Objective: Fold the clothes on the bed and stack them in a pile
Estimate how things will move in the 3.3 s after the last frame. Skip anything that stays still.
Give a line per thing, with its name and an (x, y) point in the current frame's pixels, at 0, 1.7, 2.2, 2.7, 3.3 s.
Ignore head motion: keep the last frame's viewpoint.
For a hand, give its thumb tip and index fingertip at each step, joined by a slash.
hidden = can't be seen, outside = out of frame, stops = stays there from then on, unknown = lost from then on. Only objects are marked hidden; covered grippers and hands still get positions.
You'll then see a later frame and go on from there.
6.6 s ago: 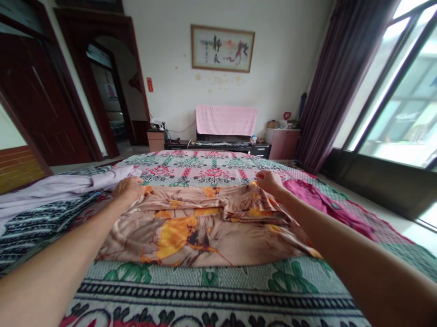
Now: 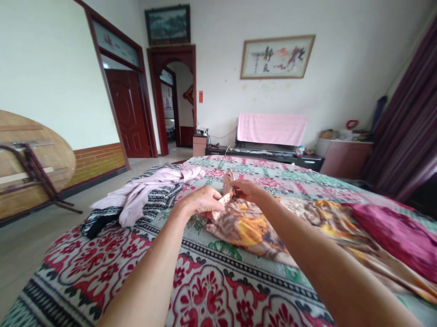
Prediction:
beige and orange floral garment: (287, 230) (314, 234) (275, 224) (279, 231) (276, 229)
left hand: (220, 212)/(222, 213) (234, 231)/(227, 232) (210, 205)/(204, 203) (268, 211)/(261, 214) (243, 215)/(239, 219)

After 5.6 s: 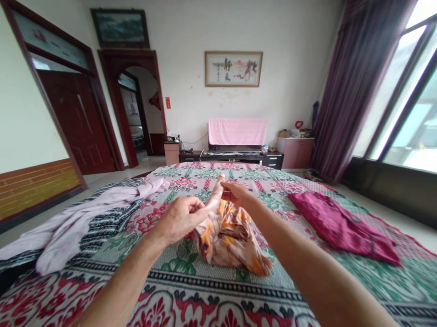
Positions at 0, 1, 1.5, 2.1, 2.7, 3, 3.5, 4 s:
beige and orange floral garment: (229, 232) (244, 232) (245, 233) (244, 228) (223, 207) (214, 203) (222, 223) (222, 223)
left hand: (207, 214)/(203, 216) (240, 240)/(238, 236) (250, 259)/(248, 245) (245, 256)/(249, 257) (208, 204)/(208, 206) (193, 198)/(190, 198) (196, 212)/(192, 217) (192, 217)/(191, 210)

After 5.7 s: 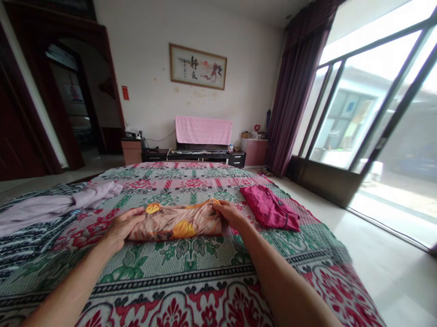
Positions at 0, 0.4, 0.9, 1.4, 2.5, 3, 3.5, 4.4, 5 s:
beige and orange floral garment: (178, 223) (179, 224) (174, 223) (167, 221) (250, 160) (265, 196) (266, 187) (269, 175) (270, 203)
left hand: (145, 215)/(145, 210) (149, 217)/(147, 214) (206, 234)/(213, 231) (199, 206)/(204, 207) (246, 153)/(247, 152) (260, 208)/(265, 207) (255, 190)/(257, 188) (263, 183)/(263, 181) (255, 213)/(264, 212)
right hand: (212, 207)/(213, 207) (211, 206)/(214, 209) (215, 209)/(209, 205) (211, 214)/(205, 208) (274, 150)/(269, 146) (288, 207)/(281, 203) unknown

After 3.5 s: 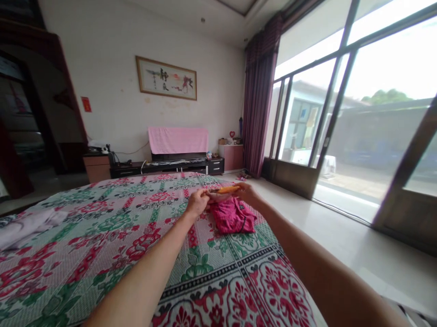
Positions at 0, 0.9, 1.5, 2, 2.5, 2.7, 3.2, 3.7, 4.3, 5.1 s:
beige and orange floral garment: (222, 193) (225, 181) (229, 207) stops
left hand: (210, 198)/(213, 195) (217, 190)/(219, 188) (213, 220)/(222, 218) (156, 229)/(164, 229) (156, 230)/(164, 230) (156, 230)/(164, 230) (156, 231)/(164, 230) (149, 239)/(158, 238) (74, 267)/(87, 264) (74, 266)/(86, 263)

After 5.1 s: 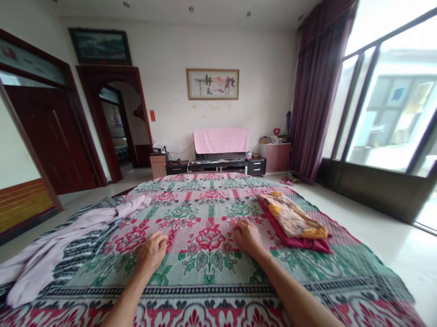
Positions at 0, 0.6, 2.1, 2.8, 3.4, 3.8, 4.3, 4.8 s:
pale pink garment: (72, 233) (72, 233) (79, 231) (136, 236) (175, 255) stops
left hand: (163, 240)/(168, 239) (164, 238)/(168, 239) (73, 233)/(57, 243) (166, 237)/(164, 243) (175, 234)/(176, 240) (151, 238)/(152, 231) (150, 241)/(153, 233) (150, 241)/(154, 226)
right hand: (240, 230)/(235, 231) (240, 229)/(235, 230) (239, 227)/(235, 228) (239, 227)/(235, 228) (239, 228)/(235, 229) (223, 232)/(220, 236) (217, 239)/(214, 240) (197, 262)/(191, 243)

